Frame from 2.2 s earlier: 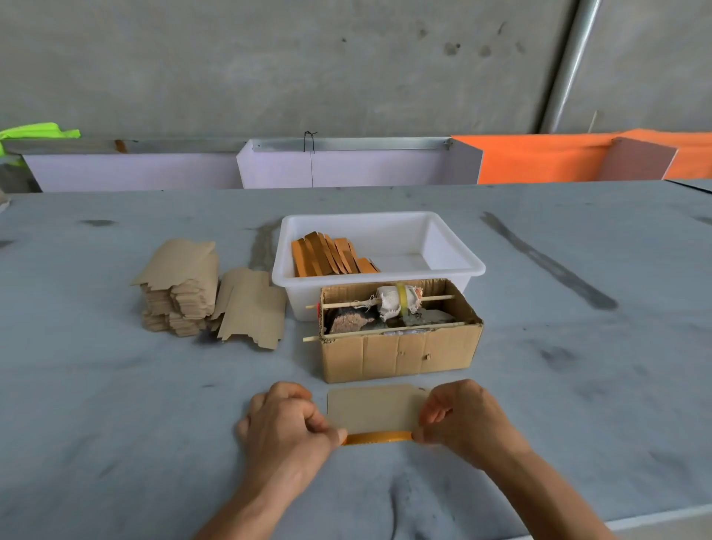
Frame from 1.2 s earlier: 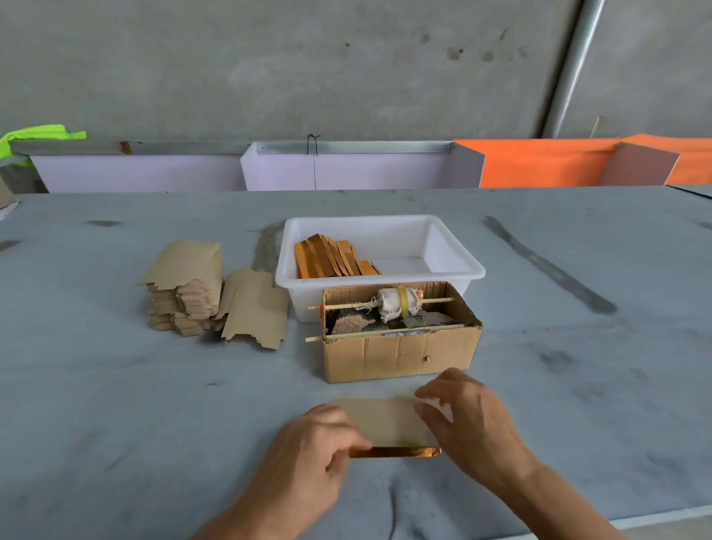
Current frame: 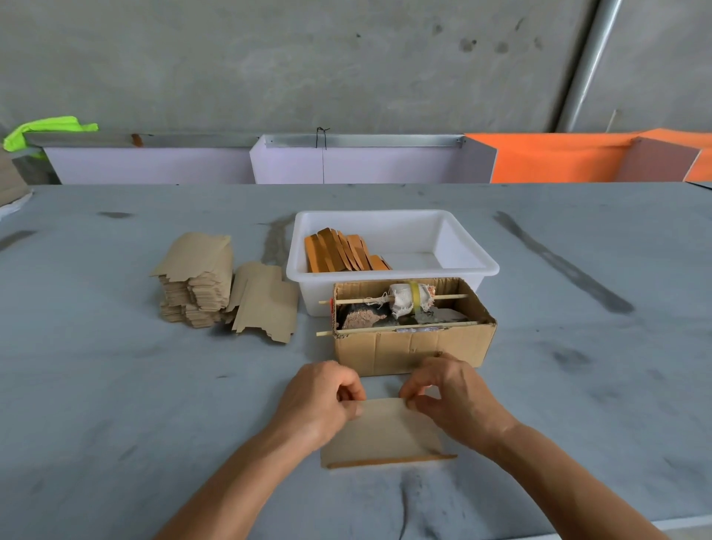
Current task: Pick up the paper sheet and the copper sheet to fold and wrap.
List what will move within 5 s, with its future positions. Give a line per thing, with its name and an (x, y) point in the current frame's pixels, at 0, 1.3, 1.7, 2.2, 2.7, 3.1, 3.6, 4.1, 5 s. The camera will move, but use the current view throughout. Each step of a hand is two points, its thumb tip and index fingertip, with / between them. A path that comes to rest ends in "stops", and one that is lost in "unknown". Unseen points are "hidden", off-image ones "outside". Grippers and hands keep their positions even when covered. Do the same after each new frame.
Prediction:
copper foil card sheet with brown back: (385, 433) (392, 441) (391, 441) (391, 412) (386, 351) (399, 350) (402, 355) (397, 338) (396, 328)
left hand: (364, 403)/(365, 401) (368, 425)/(379, 428) (320, 442)/(341, 434) (378, 417)/(365, 383) (349, 355)/(351, 359) (355, 358)/(351, 363) (370, 366)/(373, 366) (368, 351)/(367, 351) (377, 340)/(373, 328)
right hand: (406, 392)/(394, 392) (427, 438)/(417, 438) (451, 435)/(423, 420) (438, 423)/(435, 435) (456, 361)/(463, 338) (445, 361)/(436, 371) (433, 368)/(439, 371) (430, 363)/(432, 367) (428, 343)/(445, 330)

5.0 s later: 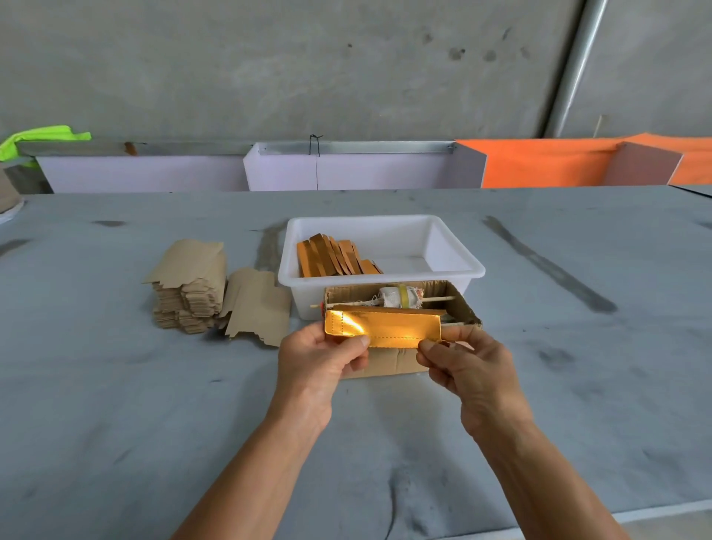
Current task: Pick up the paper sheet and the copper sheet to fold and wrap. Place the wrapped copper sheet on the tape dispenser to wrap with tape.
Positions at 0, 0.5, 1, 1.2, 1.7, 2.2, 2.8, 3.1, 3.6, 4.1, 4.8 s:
copper foil card sheet with brown back: (384, 328) (382, 329) (382, 330) (389, 332) (412, 341) (407, 344) (395, 349) (399, 351) (400, 349) (376, 346) (370, 353)
left hand: (366, 341)/(361, 329) (389, 341)/(355, 313) (358, 331)/(356, 329) (355, 334)/(358, 336) (375, 373)/(382, 374) (393, 368)/(394, 367) (387, 377)/(394, 349) (394, 385)/(396, 354) (379, 363)/(363, 341) (376, 356)/(367, 352) (369, 366)/(358, 359)
right hand: (415, 343)/(432, 330) (387, 341)/(405, 331) (427, 340)/(415, 341) (435, 340)/(424, 339) (421, 340)/(400, 346) (409, 355)/(394, 362) (391, 368)/(390, 379) (394, 368)/(397, 384) (416, 348)/(420, 356) (394, 350)/(398, 359) (414, 313)/(421, 316)

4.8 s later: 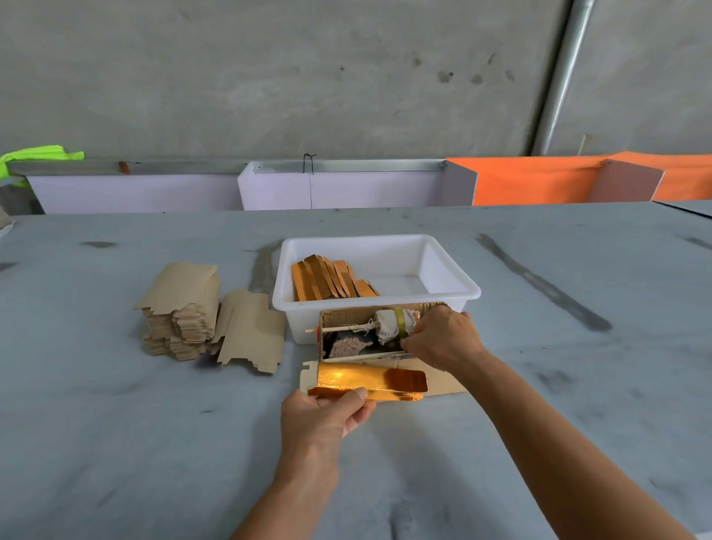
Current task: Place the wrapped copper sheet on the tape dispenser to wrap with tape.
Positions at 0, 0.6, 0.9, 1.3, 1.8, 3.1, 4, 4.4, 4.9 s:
copper foil card sheet with brown back: (367, 381) (375, 384) (381, 380) (388, 377) (392, 367) (387, 382) (382, 378) stops
left hand: (367, 395)/(354, 388) (376, 397)/(360, 388) (380, 392)/(366, 384) (390, 382)/(368, 376) (390, 373)/(379, 364) (388, 389)/(378, 379) (389, 388)/(387, 384) (382, 388)/(380, 382) (391, 384)/(385, 373)
right hand: (410, 337)/(418, 339) (407, 340)/(416, 330) (407, 329)/(417, 325) (406, 339)/(410, 327) (411, 333)/(411, 320) (417, 362)/(432, 347) (416, 374)/(431, 364) (417, 381)/(434, 369) (401, 394)/(413, 385)

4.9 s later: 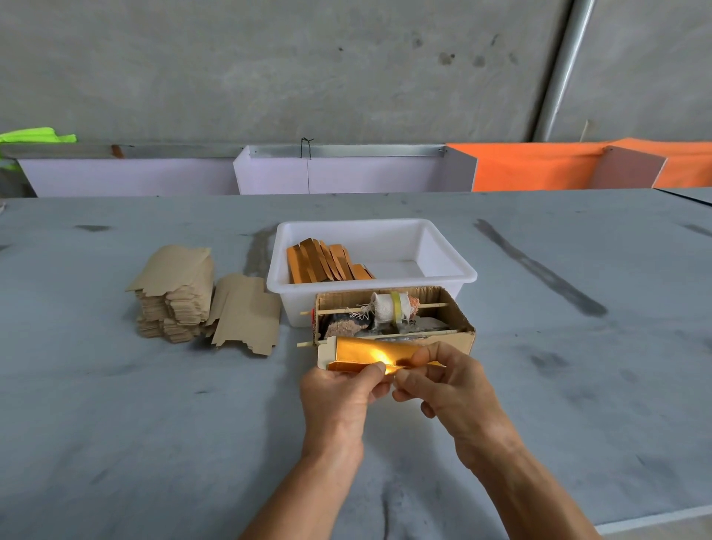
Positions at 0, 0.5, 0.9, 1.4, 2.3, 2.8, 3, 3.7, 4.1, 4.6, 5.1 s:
copper foil card sheet with brown back: (375, 355) (373, 355) (374, 356) (372, 357) (359, 376) (354, 369) (360, 368) (368, 363) (372, 368) (376, 372) (382, 374)
left hand: (385, 365)/(379, 355) (380, 366)/(375, 357) (381, 367)/(376, 360) (377, 370)/(374, 361) (375, 377)/(367, 375) (363, 366)/(361, 365) (364, 368)/(363, 360) (369, 361)/(360, 364) (372, 364)/(361, 370) (375, 369)/(363, 369) (380, 374)/(372, 374)
right hand: (394, 375)/(407, 366) (386, 373)/(402, 365) (386, 374)/(398, 367) (381, 377)/(385, 367) (368, 407)/(376, 382) (375, 377)/(391, 345) (388, 366)/(402, 337) (388, 394)/(387, 398) (365, 400)/(368, 398) (370, 393)/(377, 400) (377, 389)/(376, 385)

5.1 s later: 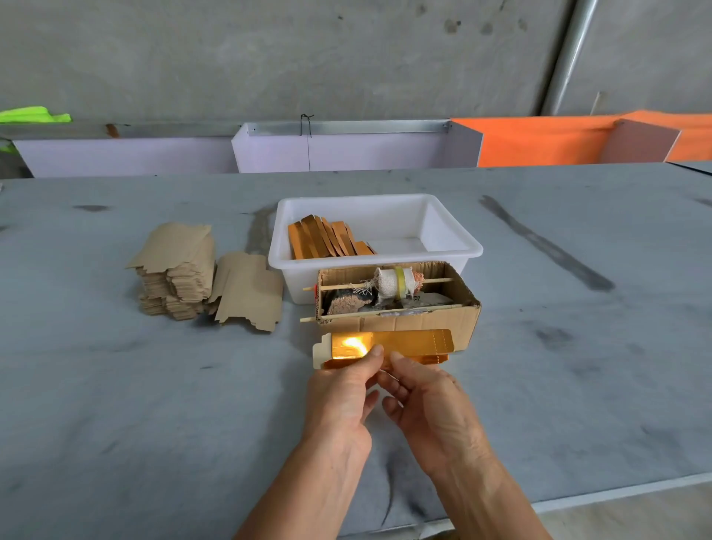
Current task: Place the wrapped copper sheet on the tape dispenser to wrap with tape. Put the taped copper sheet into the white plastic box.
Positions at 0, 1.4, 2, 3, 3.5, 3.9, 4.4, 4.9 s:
copper foil card sheet with brown back: (387, 346) (389, 321) (364, 238) (300, 242) stops
copper foil card sheet with brown back: (248, 289) (248, 289) (248, 289) (248, 289) (248, 289) (235, 276) (303, 291) (362, 327)
left hand: (385, 346)/(376, 347) (359, 337)/(353, 336) (337, 269)/(341, 259) (250, 231)/(269, 209) (194, 257)/(216, 231) (192, 273)/(214, 248) (257, 268)/(256, 255) (318, 315)/(325, 312)
right hand: (382, 360)/(381, 356) (390, 325)/(399, 325) (365, 260)/(362, 253) (296, 225)/(291, 234) (249, 316)/(243, 304) (251, 309)/(243, 309) (324, 265)/(330, 285) (401, 316)/(398, 315)

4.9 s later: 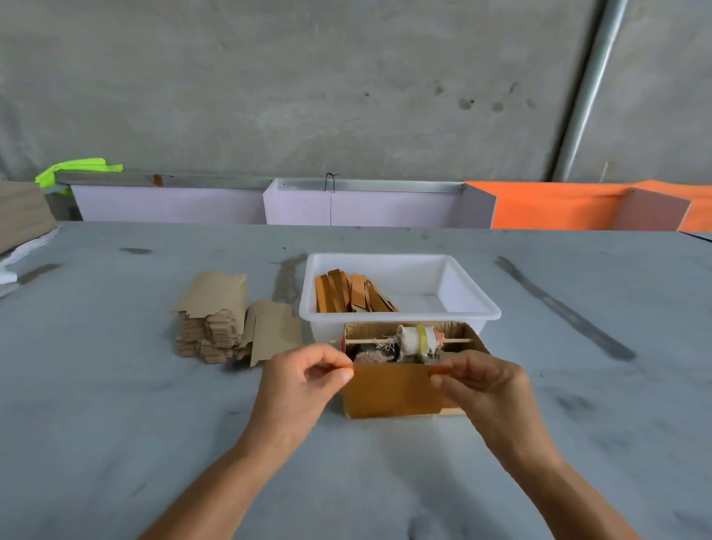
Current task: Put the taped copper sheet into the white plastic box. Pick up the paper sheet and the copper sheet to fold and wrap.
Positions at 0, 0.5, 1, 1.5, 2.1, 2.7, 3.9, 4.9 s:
copper foil card sheet with brown back: (393, 389) (415, 457) (416, 458) (420, 456) (422, 451) (431, 479) (410, 488) (422, 492)
left hand: (348, 373)/(357, 371) (370, 491)/(368, 498) (383, 460)/(380, 463) (383, 472)/(366, 475) (395, 508)/(417, 511) (393, 476)/(395, 481) (384, 446)/(389, 446) (381, 478)/(395, 504)
right hand: (427, 379)/(425, 379) (450, 493)/(453, 492) (443, 466)/(446, 472) (446, 474)/(459, 476) (437, 506)/(427, 503) (447, 434)/(442, 418) (424, 444)/(409, 440) (453, 493)/(430, 488)

